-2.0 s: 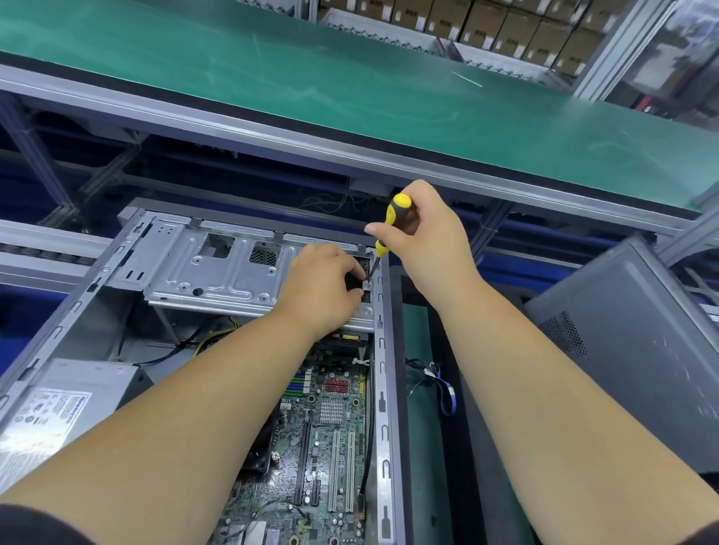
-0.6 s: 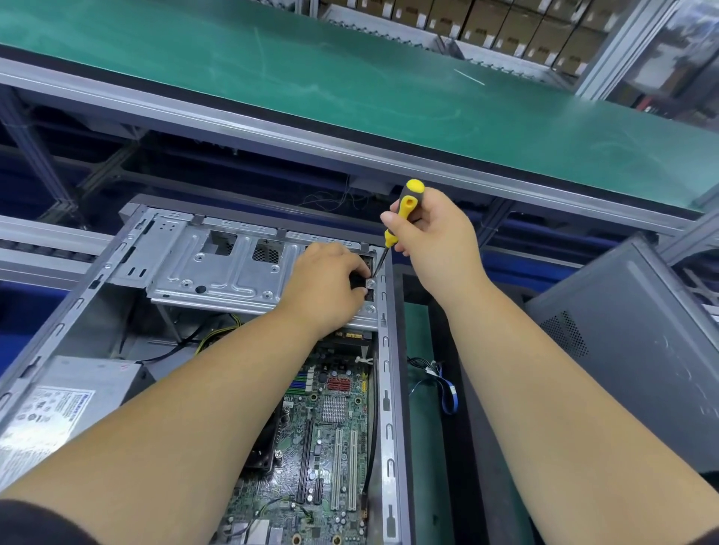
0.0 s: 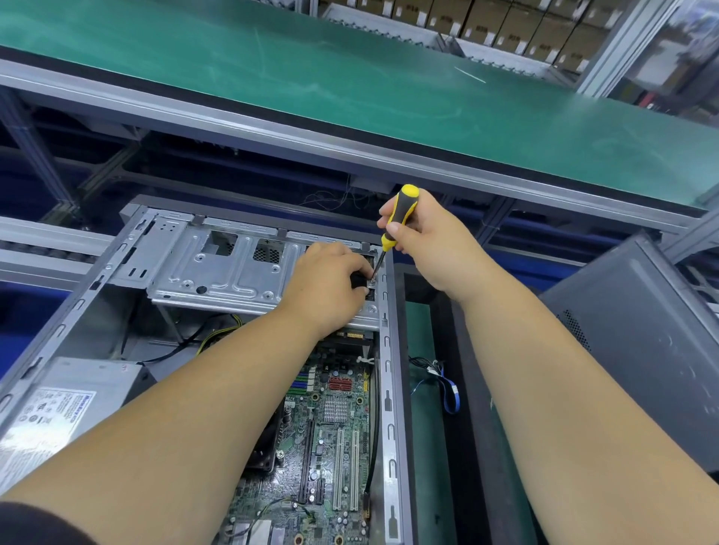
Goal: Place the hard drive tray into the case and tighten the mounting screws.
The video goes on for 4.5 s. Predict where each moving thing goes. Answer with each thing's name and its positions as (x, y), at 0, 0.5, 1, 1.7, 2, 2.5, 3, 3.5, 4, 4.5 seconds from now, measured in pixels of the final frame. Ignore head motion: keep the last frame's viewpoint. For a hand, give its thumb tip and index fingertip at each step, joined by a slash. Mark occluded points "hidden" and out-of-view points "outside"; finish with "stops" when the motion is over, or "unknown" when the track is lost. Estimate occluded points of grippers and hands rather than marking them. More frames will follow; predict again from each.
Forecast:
right hand: (389, 222)/(384, 209) (383, 222)/(410, 224) (375, 238)/(386, 230) (382, 233)/(388, 210) (373, 225)/(389, 224) (390, 224)/(395, 206) (388, 226)/(388, 216) (396, 211)/(405, 202) (382, 200)/(407, 203) (387, 218)/(390, 189)

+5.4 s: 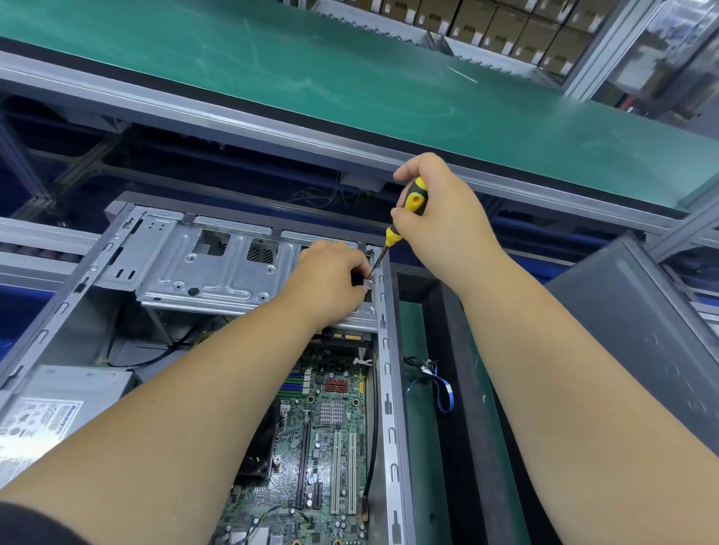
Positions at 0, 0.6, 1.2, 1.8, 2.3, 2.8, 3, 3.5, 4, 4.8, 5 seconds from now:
yellow and black screwdriver: (402, 220) (400, 226) (401, 224) (398, 228) (391, 233) (401, 229) (406, 230) (405, 237) (402, 238) (409, 240) (421, 231)
right hand: (401, 210)/(397, 177) (395, 220)/(392, 185) (398, 217)/(394, 183) (396, 224)/(388, 187) (396, 241)/(367, 205) (388, 242)/(415, 170) (390, 244)/(430, 180) (391, 254)/(410, 193) (388, 256)/(403, 196) (396, 258)/(406, 211) (405, 244)/(409, 200)

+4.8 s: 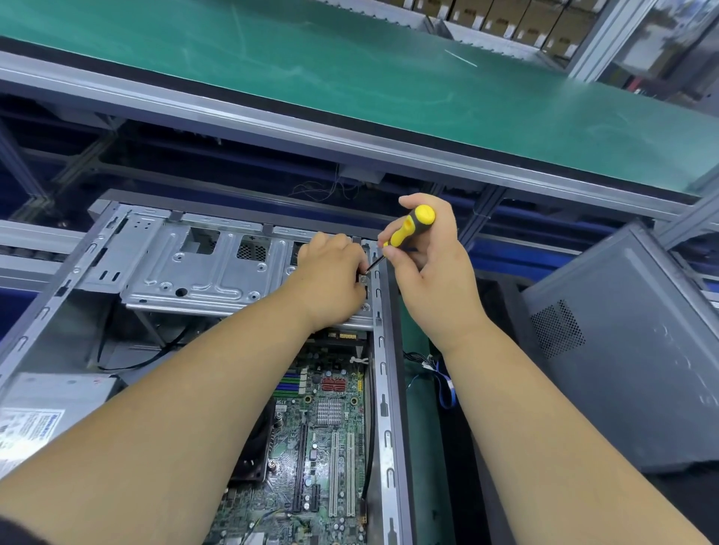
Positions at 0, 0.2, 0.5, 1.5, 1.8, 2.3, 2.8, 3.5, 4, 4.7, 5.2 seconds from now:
yellow and black screwdriver: (403, 234) (415, 223) (375, 254) (352, 257) (349, 260) (358, 238) (480, 276) (578, 464) (526, 510) outside (500, 517)
left hand: (364, 277)/(368, 267) (356, 270)/(364, 262) (330, 256)/(349, 251) (328, 259)/(347, 252) (322, 261)/(346, 250) (323, 252)/(345, 246) (418, 275)/(428, 294) (503, 517)/(503, 520) (456, 535)/(452, 524) (428, 517)/(437, 516) (433, 502)/(451, 507)
right hand: (390, 253)/(400, 203) (399, 238)/(402, 191) (369, 267)/(378, 265) (364, 274)/(367, 267) (366, 274)/(366, 267) (362, 257)/(368, 254) (435, 287)/(433, 286) (579, 445)/(578, 458) (519, 501)/(530, 499) outside (492, 510)/(501, 502)

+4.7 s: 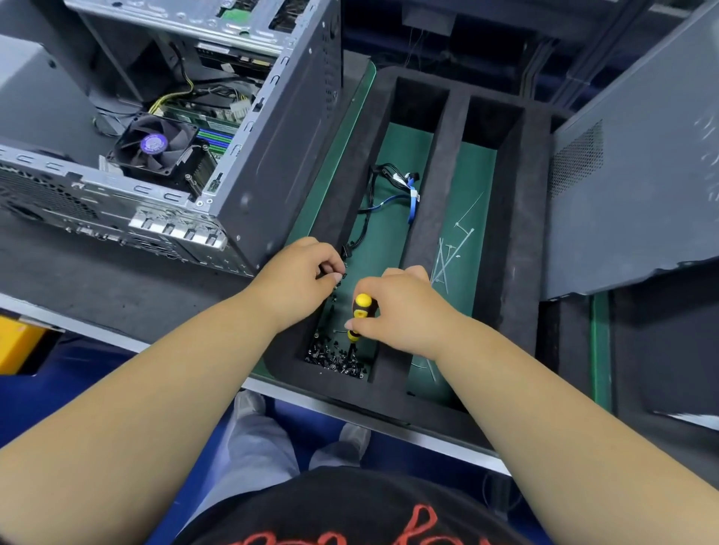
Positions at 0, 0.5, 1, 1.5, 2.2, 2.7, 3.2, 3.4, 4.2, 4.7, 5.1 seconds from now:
yellow and black screwdriver: (358, 320) (386, 269) (437, 209) (464, 170) (341, 294) (349, 281) (447, 189) (473, 170) (470, 10) outside outside
small silver screw: hidden hidden hidden hidden hidden (318, 317) (372, 230) (383, 209) (337, 56) outside outside
left hand: (335, 275)/(343, 274) (341, 262)/(354, 267) (366, 257)/(374, 258) (377, 244)/(382, 245) (326, 220)/(345, 222) (326, 222)/(346, 225) (362, 224)/(369, 232) (379, 208)/(379, 209) (334, 68)/(349, 67) outside outside
right hand: (344, 316)/(361, 308) (376, 257)/(394, 260) (443, 187)/(448, 201) (479, 141)/(481, 162) (330, 288)/(349, 287) (341, 267)/(356, 269) (456, 168)/(460, 181) (483, 147)/(487, 161) outside outside outside

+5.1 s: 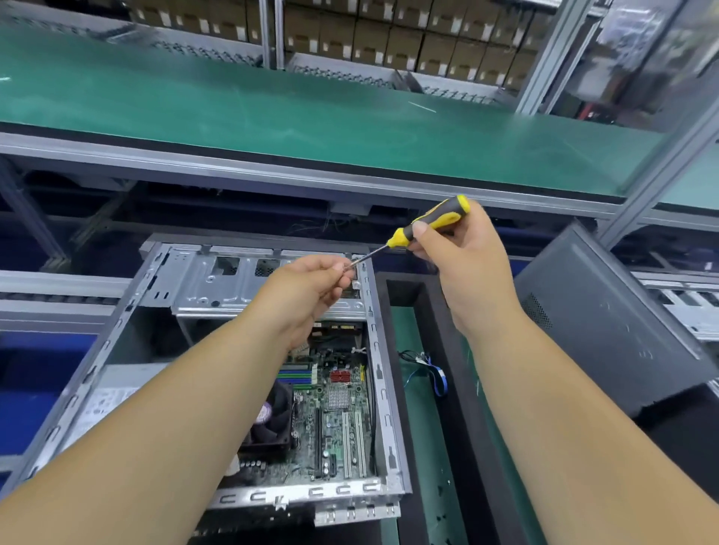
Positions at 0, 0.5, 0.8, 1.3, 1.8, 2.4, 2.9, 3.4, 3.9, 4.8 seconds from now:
yellow and black screwdriver: (417, 227) (389, 230) (380, 236) (372, 235) stops
left hand: (340, 269)/(349, 265) (327, 273)/(349, 268) (347, 282)/(357, 276) (352, 287)/(356, 276) (360, 279)/(363, 269) (370, 254)/(375, 244) (377, 247)/(372, 244) (378, 249)/(367, 244) (381, 247)/(374, 236) (379, 248)/(377, 241)
right hand: (417, 225)/(424, 222) (385, 231)/(391, 222) (376, 236)/(382, 225) (372, 239)/(369, 226) (360, 235)/(380, 228) (372, 216)/(361, 178) (360, 202)/(375, 210) (350, 209)/(380, 216) (357, 218)/(380, 217) (364, 222)/(370, 214)

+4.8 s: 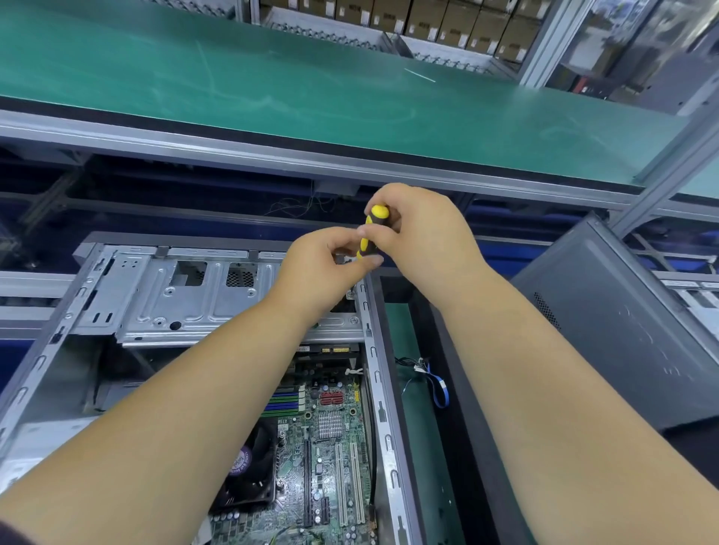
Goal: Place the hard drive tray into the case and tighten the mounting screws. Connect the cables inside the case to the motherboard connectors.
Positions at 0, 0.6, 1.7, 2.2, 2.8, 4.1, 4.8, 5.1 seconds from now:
yellow and black screwdriver: (368, 237) (366, 239) (412, 233) (505, 408) (511, 516) hidden hidden hidden
left hand: (381, 256)/(378, 247) (385, 258)/(377, 244) (388, 250)/(396, 251) (501, 400)/(504, 363) (473, 496)/(470, 450) (217, 455)/(227, 417) (168, 396)/(182, 382) (224, 394)/(229, 353)
right hand: (363, 224)/(370, 214) (359, 222)/(370, 215) (430, 212)/(438, 210) (507, 427)/(518, 420) (503, 512)/(532, 537) (376, 423)/(373, 435) (277, 402)/(293, 379) (297, 379)/(304, 373)

